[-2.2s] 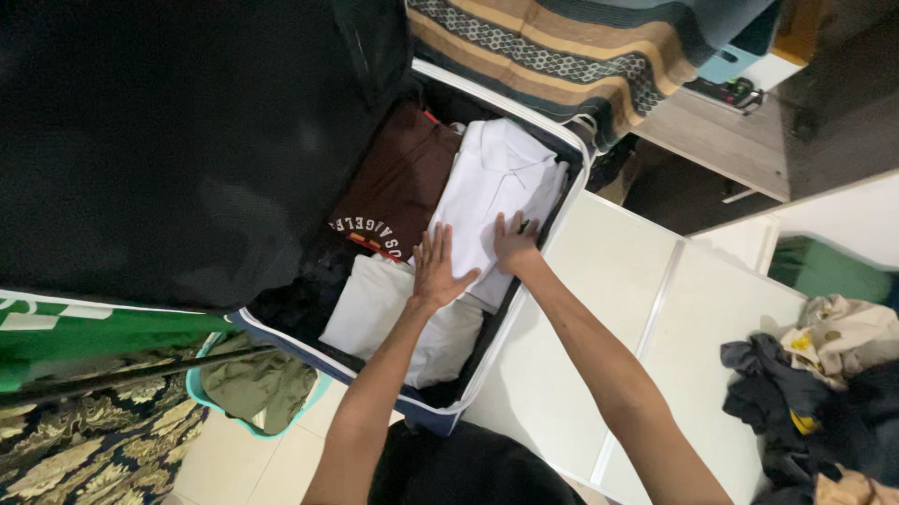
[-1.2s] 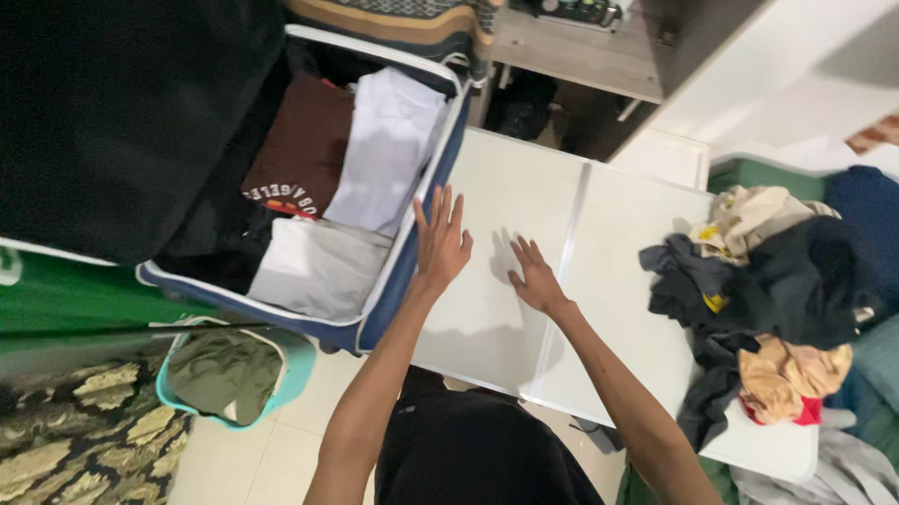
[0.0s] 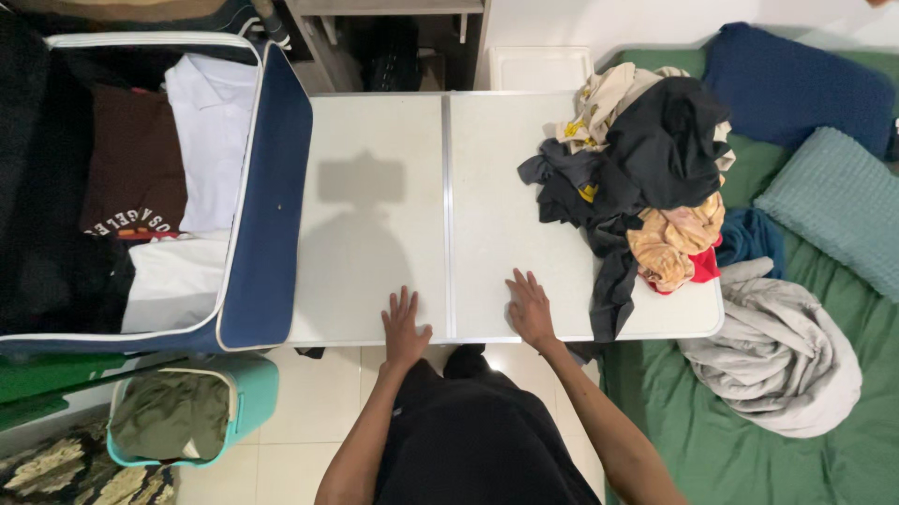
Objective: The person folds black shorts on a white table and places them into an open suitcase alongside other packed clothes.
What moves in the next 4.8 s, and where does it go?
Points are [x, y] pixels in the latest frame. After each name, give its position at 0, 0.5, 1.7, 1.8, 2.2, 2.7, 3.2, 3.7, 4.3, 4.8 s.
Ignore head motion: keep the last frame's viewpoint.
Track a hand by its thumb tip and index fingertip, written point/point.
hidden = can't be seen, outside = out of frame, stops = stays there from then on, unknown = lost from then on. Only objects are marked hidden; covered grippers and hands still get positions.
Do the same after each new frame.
black shorts: [663, 147] [663, 147] [663, 147] [663, 147] [663, 147] [658, 144] [656, 145] [613, 146] [556, 193] [506, 203]
left hand: [427, 328]/[413, 293] [441, 347]/[426, 313] [487, 317]/[479, 301] [497, 315]/[487, 297] [534, 276]/[531, 255] [603, 224]/[612, 181] [587, 226]/[587, 218] [554, 215]/[556, 208] [457, 249]/[460, 237] [386, 254]/[383, 256]
right hand: [513, 307]/[508, 282] [512, 339]/[515, 309] [540, 329]/[535, 321] [540, 331]/[534, 322] [605, 253]/[602, 241] [628, 217]/[645, 194] [651, 195]/[652, 185] [572, 219]/[572, 203] [585, 246]/[590, 201] [549, 221]/[551, 216]

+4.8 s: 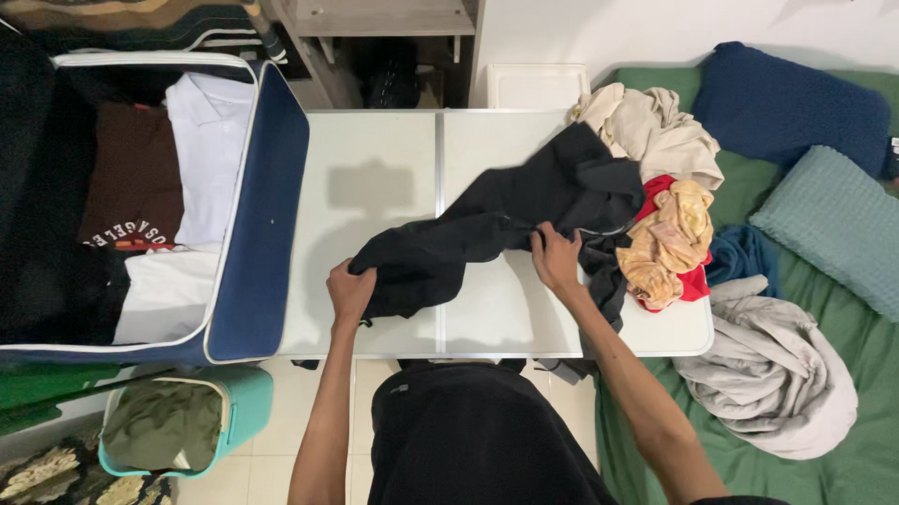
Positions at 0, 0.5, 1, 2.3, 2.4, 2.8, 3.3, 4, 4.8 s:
black shorts: [492, 217] [425, 266] [427, 196] [440, 202] [434, 193] [453, 214] [439, 207] [457, 231] [485, 217]
left hand: [371, 266]/[369, 268] [332, 264]/[325, 268] [317, 228]/[312, 232] [335, 181]/[329, 180] [311, 159]/[304, 166] [361, 202]/[348, 196] [347, 170]/[348, 167] [422, 237]/[410, 225] [418, 252]/[415, 256]
right hand: [533, 235]/[535, 230] [501, 211]/[497, 214] [524, 124]/[535, 125] [526, 176]/[534, 189] [541, 163]/[537, 171] [548, 151]/[549, 148] [525, 174]/[526, 161] [465, 182]/[464, 171] [536, 167]/[530, 159]

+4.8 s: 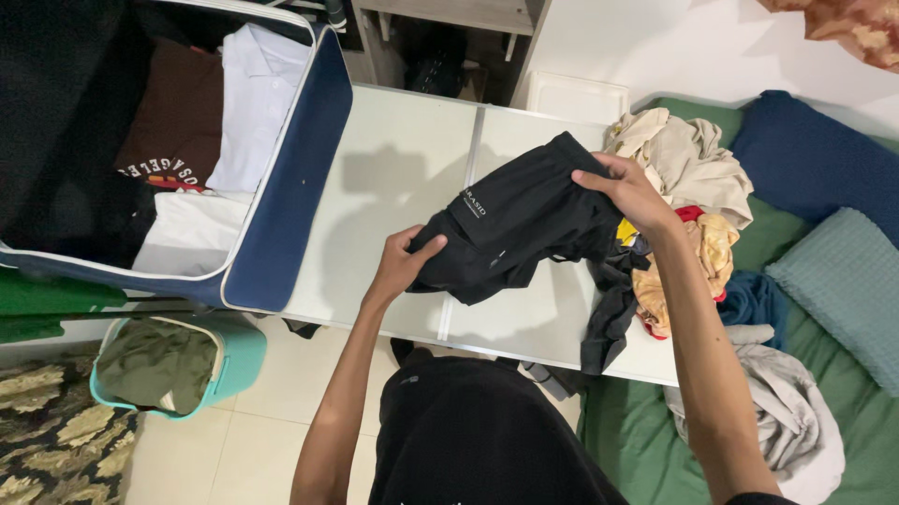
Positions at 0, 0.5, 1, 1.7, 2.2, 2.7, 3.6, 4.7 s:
black shorts: [517, 217] [505, 242] [519, 254] [530, 262] [499, 240] [462, 243] [409, 219] [424, 216]
left hand: [445, 239]/[441, 244] [473, 243]/[467, 233] [468, 227]/[467, 223] [499, 306]/[484, 301] [375, 236]/[376, 260] [332, 262]/[334, 271] [342, 249]/[320, 232] [445, 298]/[440, 295]
right hand: [577, 177]/[570, 169] [540, 223]/[545, 199] [473, 314]/[495, 236] [561, 221]/[562, 216] [579, 178]/[578, 159] [614, 143]/[591, 149] [503, 174]/[507, 164] [530, 182]/[546, 175]

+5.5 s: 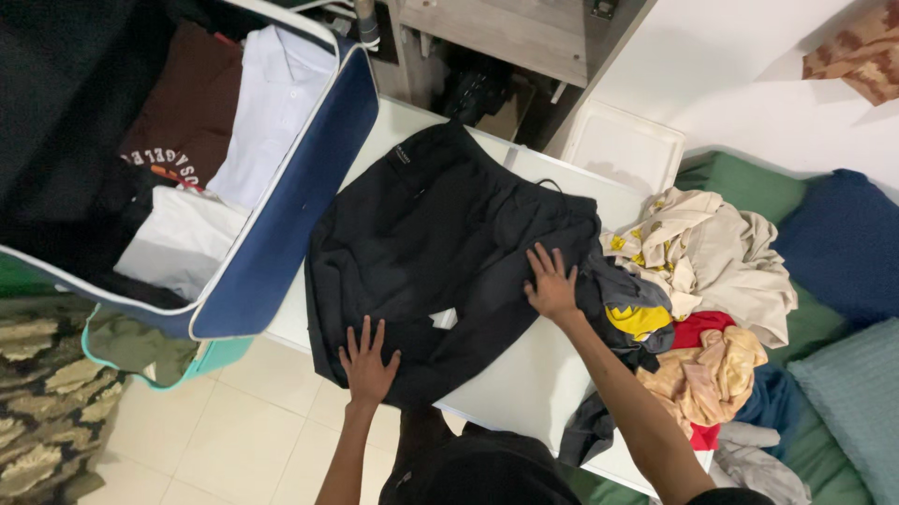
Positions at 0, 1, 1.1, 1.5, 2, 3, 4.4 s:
black shorts: [447, 252] [463, 252] [466, 254] [459, 266] [450, 283] [460, 267] [465, 280]
left hand: [398, 352]/[381, 321] [385, 364]/[370, 353] [382, 370]/[377, 354] [319, 364]/[317, 354] [280, 378]/[307, 374] [367, 381]/[364, 361] [392, 383]/[398, 361]
right hand: [527, 283]/[531, 249] [478, 360]/[496, 360] [486, 358]/[500, 359] [567, 384]/[569, 381] [559, 417]/[542, 406] [550, 416]/[572, 424] [449, 427]/[456, 418]

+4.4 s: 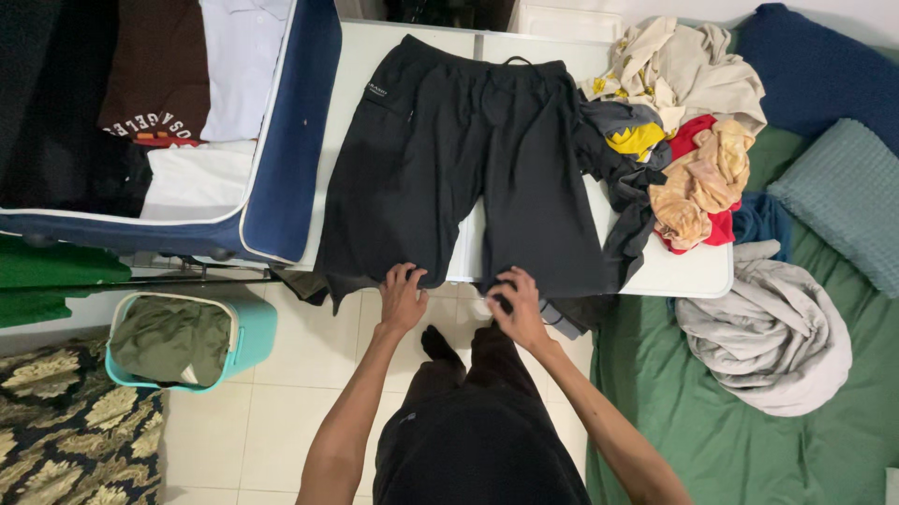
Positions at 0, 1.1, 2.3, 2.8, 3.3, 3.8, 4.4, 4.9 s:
left hand: [424, 294]/[423, 274] [481, 282]/[475, 273] [409, 235]/[394, 214] [392, 231]/[362, 202] [424, 159]/[413, 129] [420, 159]/[404, 125] [441, 135]/[428, 103] [446, 141]/[434, 110]
right hand: [490, 305]/[493, 295] [624, 267]/[629, 267] [481, 165]/[480, 146] [481, 157]/[481, 151] [473, 163]/[468, 129] [518, 129]/[518, 118] [524, 143]/[531, 115] [521, 133]/[531, 109]

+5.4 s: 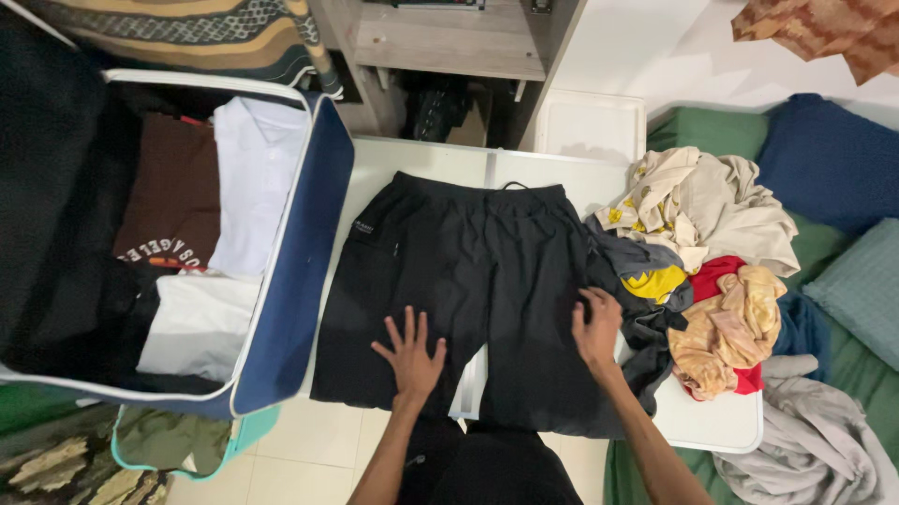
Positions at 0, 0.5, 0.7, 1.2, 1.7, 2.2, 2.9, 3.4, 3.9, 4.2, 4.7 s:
black shorts: [466, 295] [473, 296] [474, 301] [438, 296] [436, 300] [434, 299] [426, 308] [431, 312] [415, 320] [419, 310] [423, 298]
left hand: [442, 340]/[420, 314] [436, 364]/[405, 329] [440, 369]/[419, 336] [516, 422]/[505, 396] [491, 376]/[481, 364] [465, 358]/[474, 355] [449, 401]/[445, 392] [386, 430]/[382, 404] [323, 446]/[336, 431] [326, 430]/[328, 417] [352, 388]/[343, 383]
right hand: [578, 307]/[584, 292] [600, 322]/[606, 318] [593, 328]/[597, 322] [502, 345]/[511, 326] [493, 347]/[487, 329] [489, 350]/[484, 320] [519, 325]/[514, 310] [550, 317]/[548, 301] [377, 329]/[380, 299] [419, 358]/[419, 338] [508, 342]/[519, 332]

